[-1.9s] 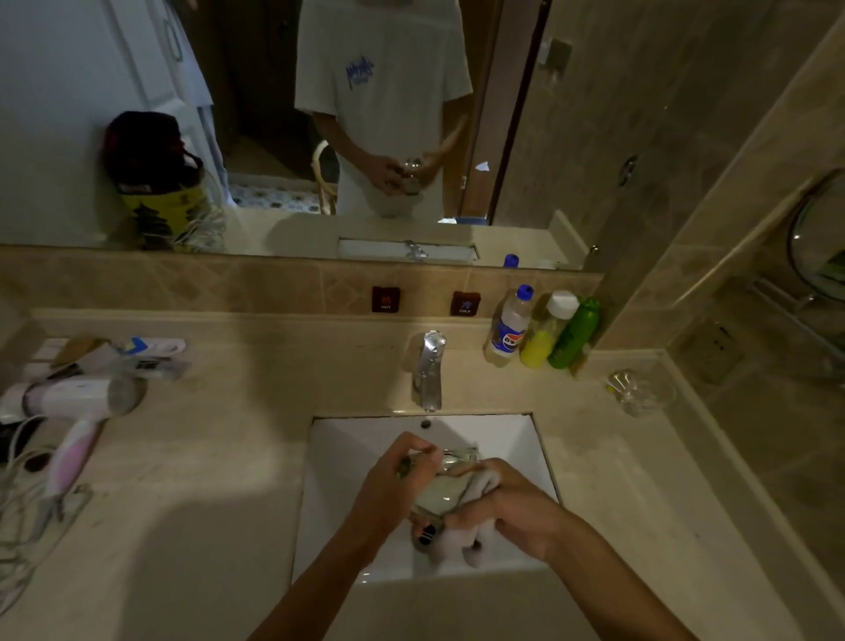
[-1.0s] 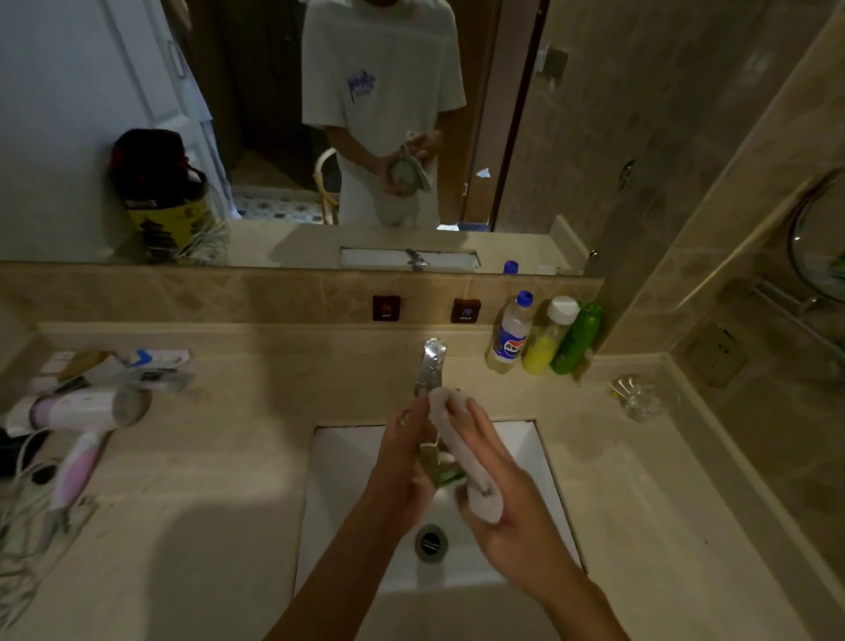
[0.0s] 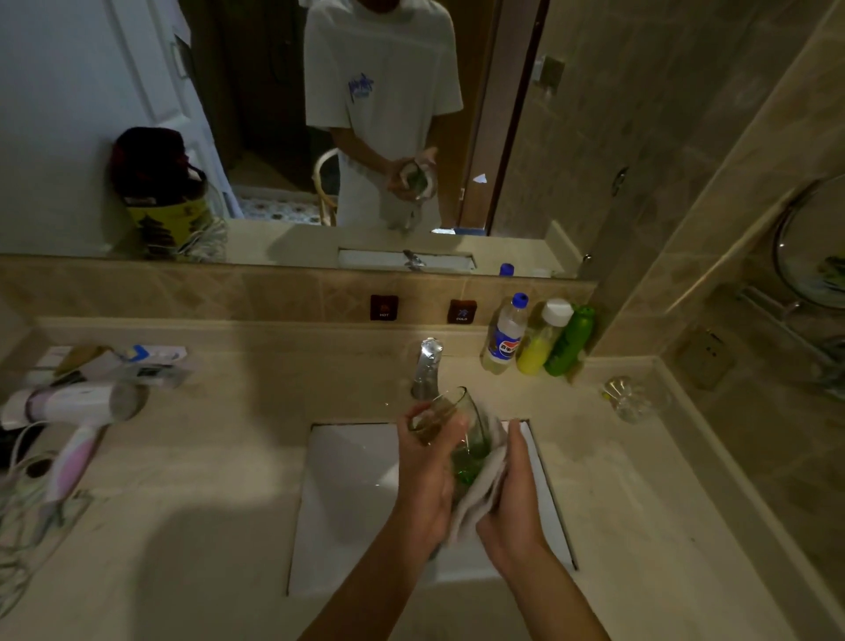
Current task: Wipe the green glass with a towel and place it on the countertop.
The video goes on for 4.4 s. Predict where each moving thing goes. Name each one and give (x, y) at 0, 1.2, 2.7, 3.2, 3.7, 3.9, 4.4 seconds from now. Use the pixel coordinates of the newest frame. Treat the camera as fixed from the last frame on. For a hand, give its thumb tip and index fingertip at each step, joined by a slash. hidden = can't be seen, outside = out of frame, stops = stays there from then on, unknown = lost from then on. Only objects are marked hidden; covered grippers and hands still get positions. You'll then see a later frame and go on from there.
green glass: (457, 436) (446, 482) (456, 462) (465, 467) (463, 494) (442, 516) (431, 459)
small pale towel: (483, 478) (530, 445) (467, 477) (484, 509) (479, 538) (469, 521) (483, 441)
left hand: (474, 422)/(440, 402) (466, 456)/(461, 438) (438, 417)/(470, 454) (465, 478)/(462, 444) (476, 514)/(474, 468) (466, 485)/(457, 455) (453, 425)/(436, 415)
right hand: (502, 423)/(471, 416) (546, 410)/(511, 407) (452, 505)/(439, 484) (485, 526)/(466, 501) (476, 548)/(452, 525) (471, 548)/(447, 524) (472, 476)/(452, 429)

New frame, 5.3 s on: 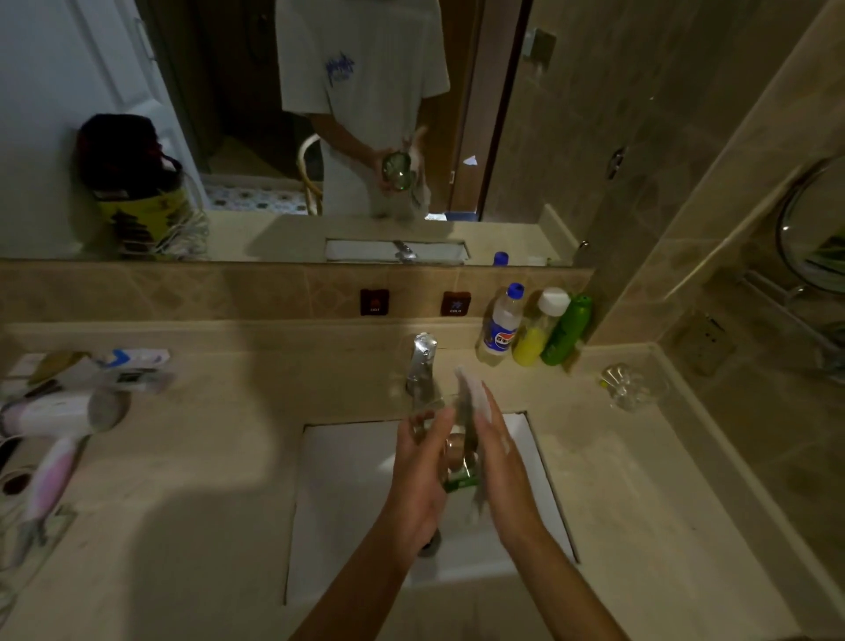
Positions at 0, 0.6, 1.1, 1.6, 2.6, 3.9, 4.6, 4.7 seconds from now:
green glass: (452, 447) (450, 461) (503, 468) (535, 488) (623, 471) (603, 421) (578, 392) (577, 392)
small pale towel: (475, 416) (474, 439) (572, 440) (637, 441) (620, 502) stops
left hand: (458, 414)/(449, 407) (463, 421)/(473, 427) (492, 434)/(509, 444) (507, 463)/(527, 468) (564, 457)/(582, 447) (506, 560)/(498, 573) (508, 553)/(501, 568) (508, 552)/(503, 568)
right hand: (474, 403)/(469, 376) (466, 454)/(490, 408) unknown

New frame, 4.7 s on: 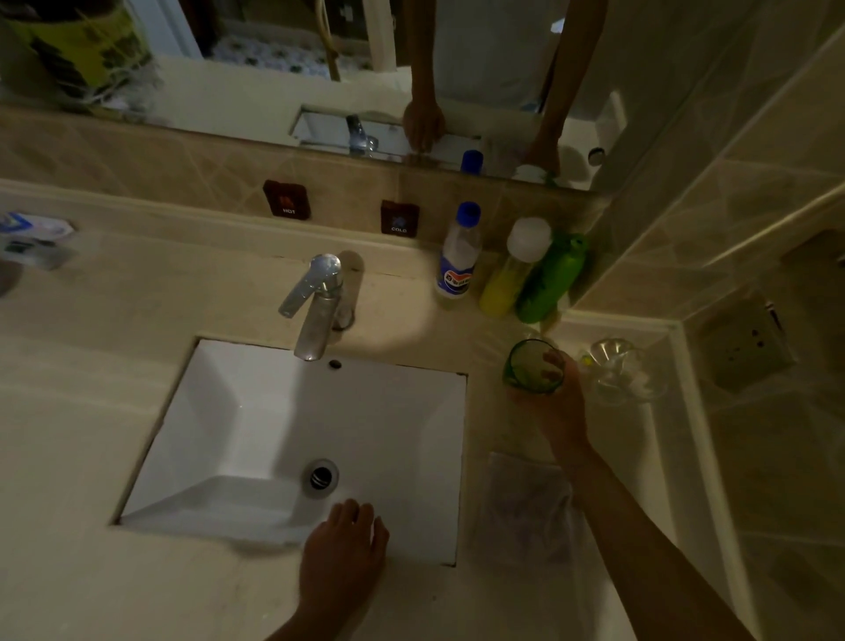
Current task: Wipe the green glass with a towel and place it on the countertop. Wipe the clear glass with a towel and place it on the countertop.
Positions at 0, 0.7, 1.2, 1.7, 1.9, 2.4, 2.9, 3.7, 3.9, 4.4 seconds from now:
clear glass: (621, 373) (626, 399) (631, 422) (487, 513) (440, 501) (366, 483) (356, 514) (371, 489) (368, 489) (362, 488)
small pale towel: (524, 510) (524, 510) (524, 510) (524, 510) (524, 510) (524, 510) (540, 511) (392, 517) (358, 506) (354, 469)
left hand: (376, 532)/(368, 545) (374, 529)/(366, 544) (372, 530)/(366, 545) (398, 496)/(425, 496) (400, 511)/(422, 484) (375, 508)/(355, 454) (359, 523)/(350, 484) (355, 446)/(400, 455) (329, 441)/(392, 451) (318, 453)/(378, 463)

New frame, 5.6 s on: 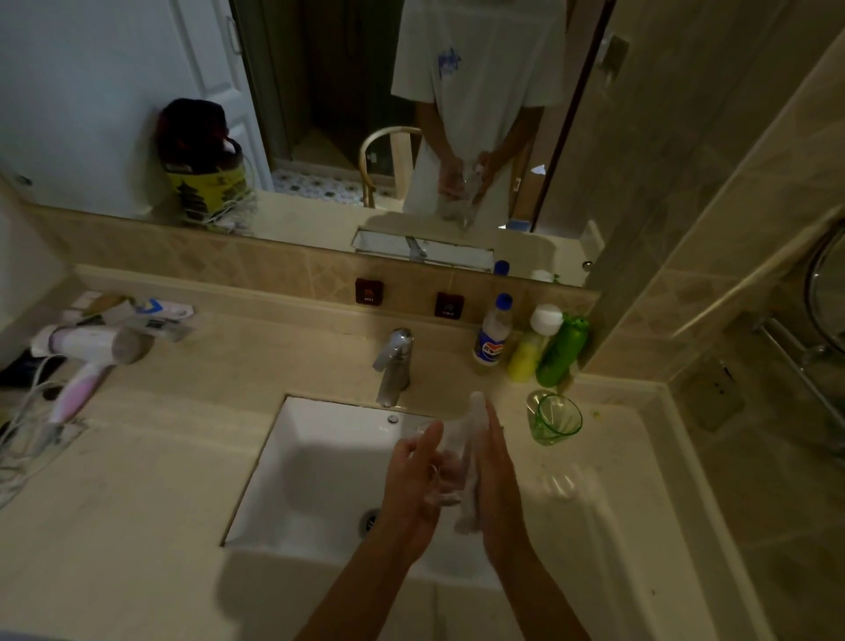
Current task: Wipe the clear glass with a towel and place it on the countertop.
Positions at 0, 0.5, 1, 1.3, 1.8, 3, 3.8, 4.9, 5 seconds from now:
clear glass: (446, 469) (444, 465) (441, 461) (435, 471) hidden (451, 456) (429, 468) (446, 462) (448, 462)
small pale towel: (470, 460) (438, 454) (457, 429) (456, 447) (444, 446) (480, 431) (450, 489) stops
left hand: (446, 426)/(449, 445) (435, 415)/(452, 428) (449, 422)/(461, 434) (445, 416)/(459, 435) (447, 422)/(461, 428) (459, 401)/(477, 430) (471, 433)/(443, 429) (430, 448)/(430, 448) (426, 435)/(433, 448)
right hand: (475, 423)/(464, 407) (439, 456)/(446, 411) (449, 401)/(451, 377) (453, 442)/(476, 397) (446, 443)/(464, 402) (489, 404)/(476, 379) (420, 506)/(415, 483) (422, 486)/(411, 466) (420, 487)/(414, 470)

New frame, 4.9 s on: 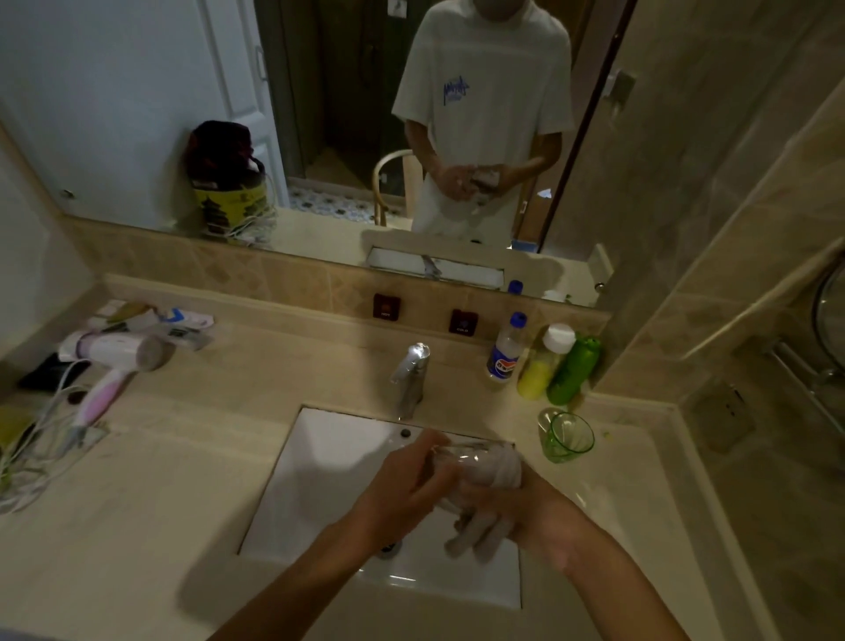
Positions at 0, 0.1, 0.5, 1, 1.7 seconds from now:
clear glass: (473, 472) (474, 472) (474, 477) (471, 475) (454, 472)
small pale towel: (483, 500) (483, 498) (482, 505) (479, 501) (455, 485)
left hand: (456, 458)/(455, 459) (452, 445)/(458, 458) (459, 452)/(457, 462) (443, 438)/(453, 458) (441, 445)/(441, 474)
right hand: (453, 493)/(441, 474) (450, 494)/(442, 478) (448, 509)/(441, 493) (439, 518)/(437, 495) (440, 504)/(417, 485)

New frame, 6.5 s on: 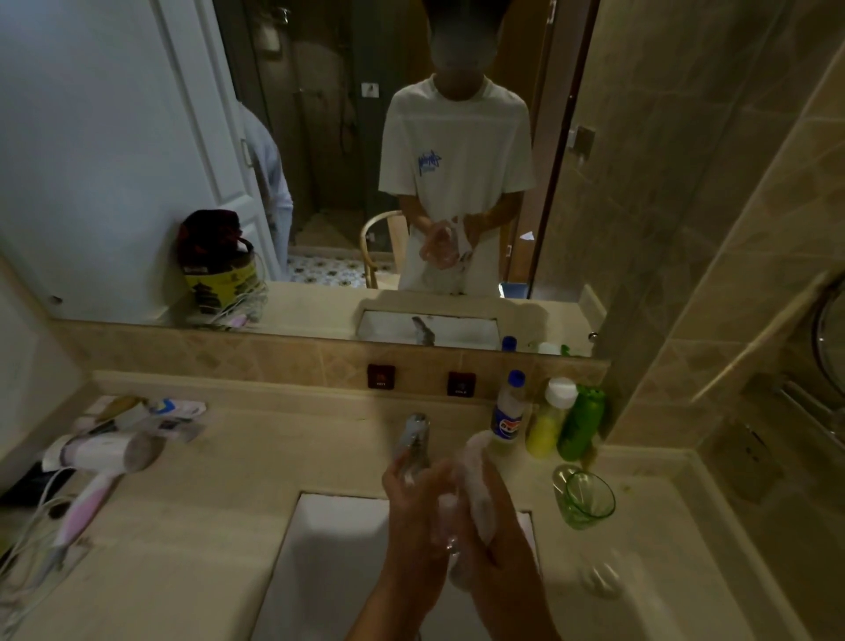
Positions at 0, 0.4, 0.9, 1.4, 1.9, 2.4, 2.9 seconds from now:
clear glass: (446, 509) (461, 523) (466, 547) (492, 592) (505, 621) (558, 622) (635, 622)
small pale towel: (473, 496) (483, 507) (498, 532) outside outside outside outside
left hand: (461, 470)/(429, 451) (468, 484)/(475, 491) (483, 495)/(466, 507) (480, 531)/(499, 549) (504, 567)/(507, 576) (512, 564)/(544, 580) (538, 587)/(576, 605)
right hand: (451, 498)/(474, 445) (486, 461)/(459, 471) (480, 531)/(470, 516) (582, 597)/(569, 603) outside/(579, 618) (576, 626)/(575, 590) outside/(611, 594)

